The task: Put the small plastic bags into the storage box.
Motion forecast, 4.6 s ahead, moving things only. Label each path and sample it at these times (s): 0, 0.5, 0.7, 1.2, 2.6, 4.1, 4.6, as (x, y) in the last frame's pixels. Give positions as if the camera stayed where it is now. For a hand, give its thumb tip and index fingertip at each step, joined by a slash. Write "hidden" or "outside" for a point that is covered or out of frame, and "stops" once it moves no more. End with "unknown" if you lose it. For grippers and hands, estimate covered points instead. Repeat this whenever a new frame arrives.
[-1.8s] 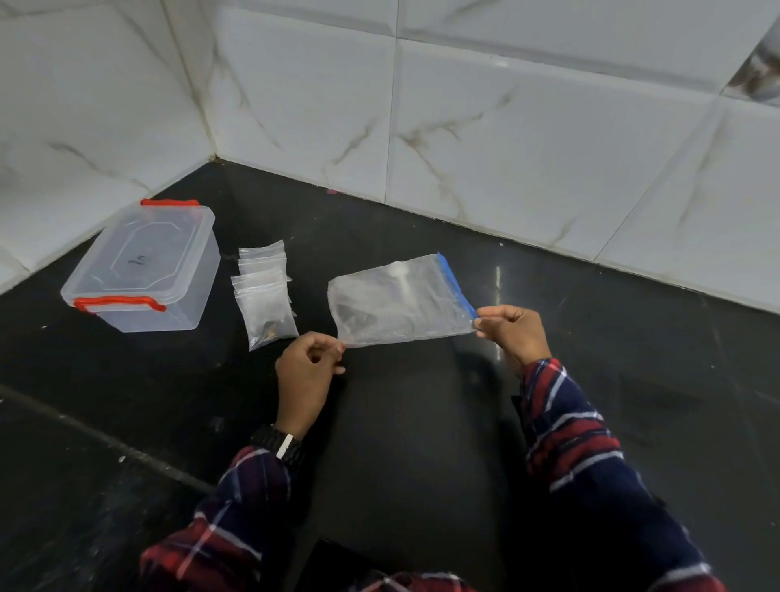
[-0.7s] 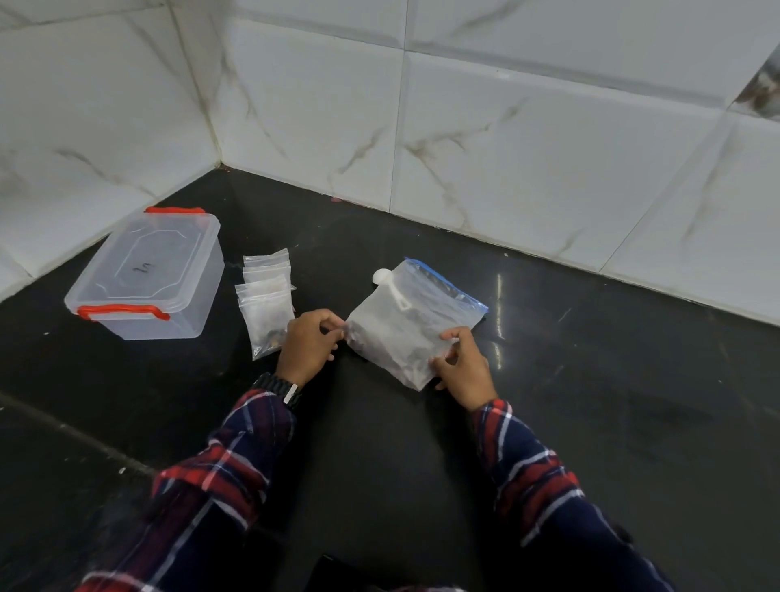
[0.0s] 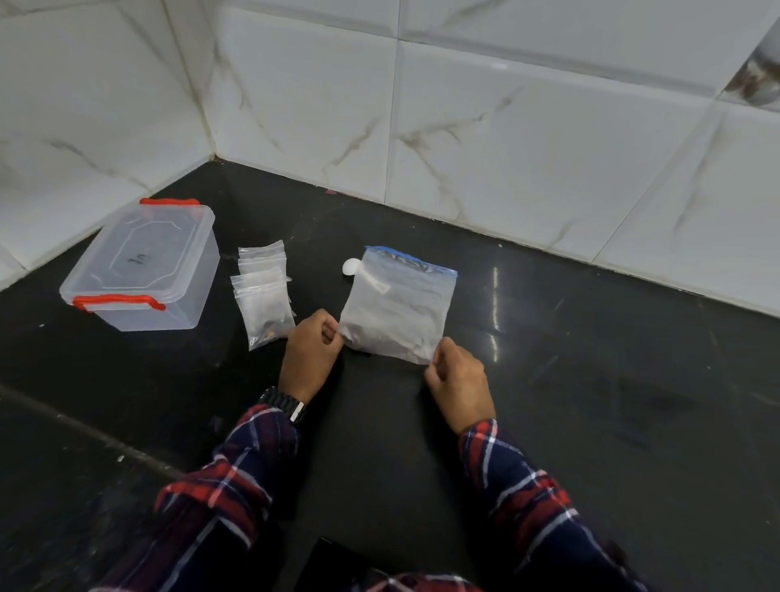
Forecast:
large clear zip bag with blue seal: (397, 306) (402, 303) (402, 304) (405, 312) (404, 338) (368, 308) (351, 299)
left hand: (341, 332)/(339, 333) (337, 333)/(336, 335) (339, 337)/(337, 332) (355, 345)/(355, 337) (348, 321)/(357, 299) (314, 233)/(317, 229) (289, 226)/(288, 221)
right hand: (432, 364)/(439, 366) (449, 355)/(452, 357) (452, 357)/(454, 355) (450, 361)/(444, 349) (456, 327)/(446, 305) (325, 236)/(322, 218) (323, 229)/(327, 236)

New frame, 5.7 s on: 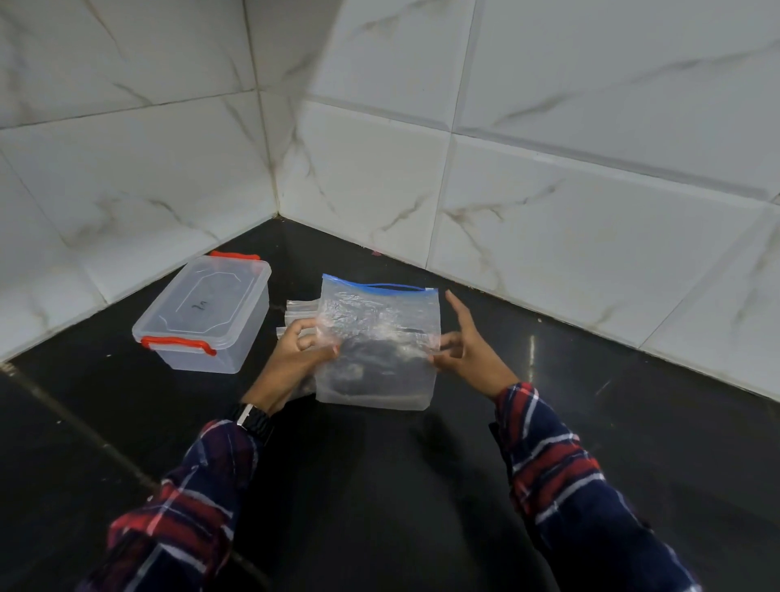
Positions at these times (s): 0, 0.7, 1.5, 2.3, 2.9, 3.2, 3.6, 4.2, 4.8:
large clear zip bag with blue seal: (378, 344) (359, 284) (344, 255) stops
left hand: (341, 349)/(327, 328) (308, 270)/(307, 253) (315, 264)/(315, 230) (214, 285)/(208, 264) (209, 297)/(185, 280) (222, 299)/(207, 280) (225, 301)/(208, 282) (228, 300)/(209, 280) (219, 298)/(205, 287)
right hand: (428, 358)/(443, 294) (408, 257)/(402, 247) (377, 248)/(384, 228) (242, 284)/(247, 266) (250, 324)/(251, 304) (258, 264)/(266, 279) (240, 266)/(241, 279) (248, 264)/(255, 279) (244, 288)/(244, 272)

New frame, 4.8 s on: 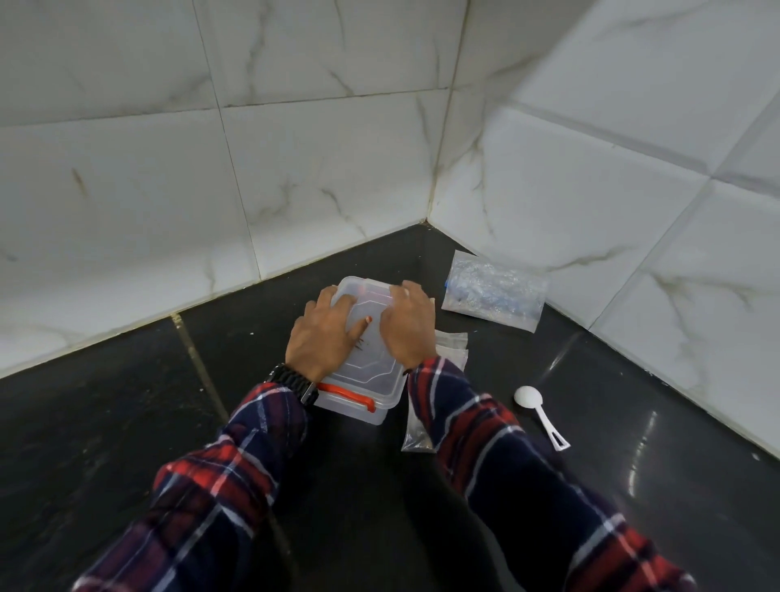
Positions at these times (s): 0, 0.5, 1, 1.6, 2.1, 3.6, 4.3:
clear plastic box lid: (363, 338) (363, 338) (363, 338) (363, 338) (364, 339) (416, 312) (535, 361)
left hand: (366, 314)/(353, 296) (319, 353)/(300, 337) (322, 372)/(335, 404) (322, 403)/(315, 398) (342, 400)/(325, 359) (334, 392)/(301, 347) (498, 416)/(492, 397)
right hand: (390, 307)/(393, 287) (351, 331)/(360, 308) (352, 330)/(361, 306) (355, 327)/(363, 304) (339, 354)/(347, 346) (409, 347)/(418, 320) (586, 421)/(625, 390)

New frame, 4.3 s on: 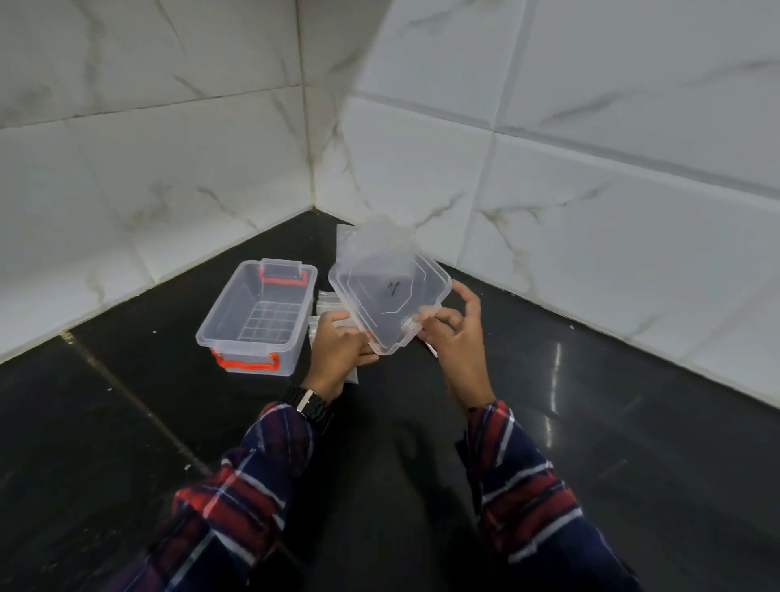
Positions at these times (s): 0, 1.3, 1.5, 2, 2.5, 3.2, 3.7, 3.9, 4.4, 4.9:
clear plastic box lid: (390, 283) (480, 334) stops
small zip bag with brownish contents: hidden (327, 354) (327, 354) (333, 355) (334, 365) (263, 317) (277, 272) (288, 286) (287, 291) (281, 284)
small zip bag with black contents: hidden (331, 324) (331, 324) (331, 324) (337, 332) (349, 336) (348, 286) (343, 283) (330, 283) (315, 273)
left hand: (371, 330)/(365, 318) (418, 351)/(423, 337) (362, 348)/(368, 337) (327, 365)/(317, 345) (343, 369)/(305, 326) (267, 323)/(251, 309) (272, 277)/(277, 274) (281, 280)/(289, 286) (284, 294)/(269, 289) (268, 274)/(267, 284)
right hand: (421, 310)/(446, 285) (468, 349)/(469, 340) (396, 352)/(397, 345) (356, 365)/(359, 353) (362, 364)/(354, 370) (353, 349)/(354, 347) (351, 290)/(348, 295) (348, 287)/(344, 292) (335, 286)/(332, 291) (319, 277)/(318, 284)

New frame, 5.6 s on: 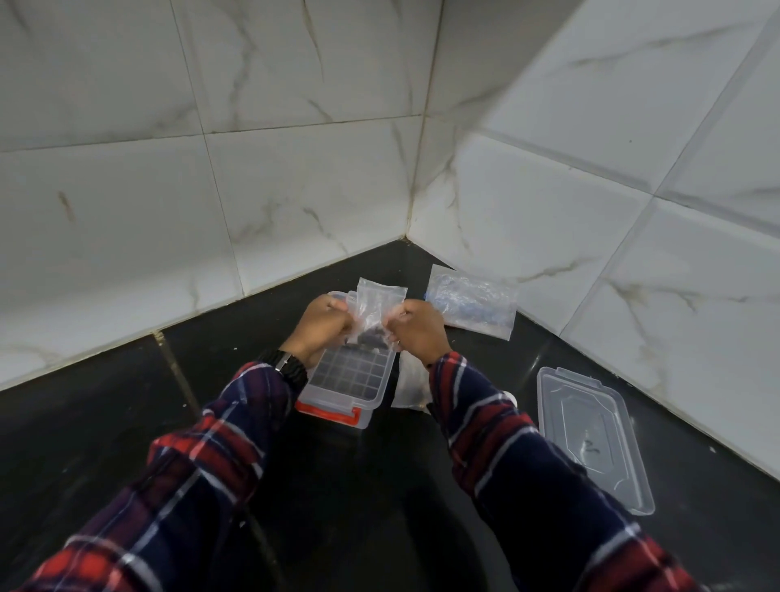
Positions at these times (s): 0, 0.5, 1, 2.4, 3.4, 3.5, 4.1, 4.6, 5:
small zip bag with black contents: (377, 312) (368, 328) (371, 337) (364, 336) (364, 336) (364, 336) hidden hidden hidden
small clear zip bag: (412, 382) (412, 382) (412, 382) (421, 394) (406, 415) (412, 416) (392, 320) (365, 330) (365, 332)
small zip bag with tan pieces: (433, 364) (433, 364) (433, 364) (433, 364) (432, 372) (445, 369) (461, 340) (447, 328) (431, 325)
left hand: (347, 325)/(347, 318) (344, 332)/(349, 327) (369, 319)/(377, 319) (430, 412)/(422, 401) (414, 428)/(406, 418) (422, 428)/(415, 414) (402, 334)/(398, 328) (355, 346)/(356, 340) (363, 343)/(354, 334)
right hand: (386, 320)/(388, 326) (393, 325)/(396, 323) (412, 325)/(403, 324) (442, 412)/(437, 396) (434, 391)/(436, 388) (441, 394)/(445, 388) (458, 347)/(463, 350) (450, 339)/(447, 345) (434, 335)/(430, 343)

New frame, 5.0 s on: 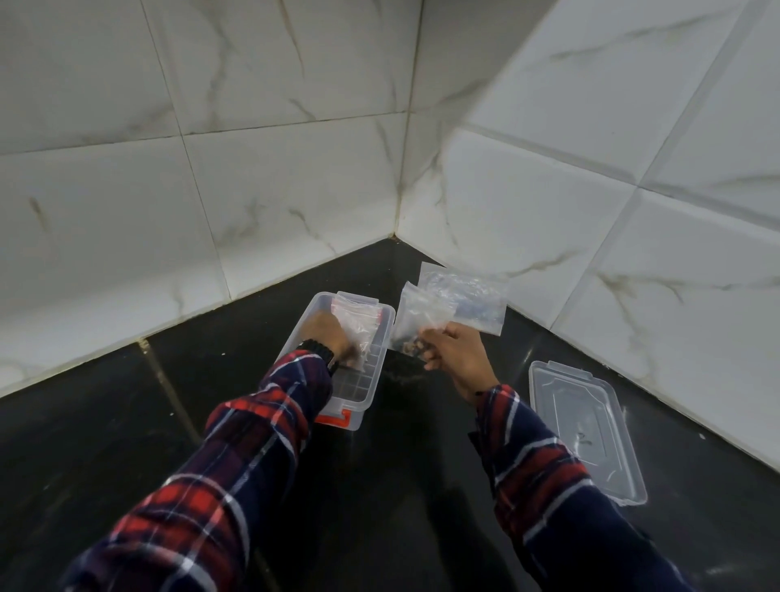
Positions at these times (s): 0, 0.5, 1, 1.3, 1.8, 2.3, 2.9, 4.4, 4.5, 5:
clear plastic box lid: (586, 430) (586, 430) (586, 430) (586, 430) (586, 430) (581, 431) (562, 348) (341, 344) stops
small zip bag with tan pieces: (420, 323) (355, 321) (354, 335) (358, 336) (351, 342) stops
left hand: (353, 344)/(344, 335) (336, 338)/(339, 331) (335, 348)/(329, 344) (342, 338)/(342, 334) (506, 414)/(503, 413) (549, 463)/(548, 460) (542, 398)/(539, 376) (274, 348)/(284, 348) (274, 348)/(285, 348) (298, 364)/(286, 350)
right hand: (424, 333)/(420, 341) (361, 331)/(362, 334) (371, 330)/(384, 319) (370, 327)/(382, 319) (510, 400)/(520, 393) (614, 476)/(614, 466) (596, 407)/(579, 403) (366, 368)/(383, 350) (366, 369)/(384, 350) (347, 380)/(359, 364)

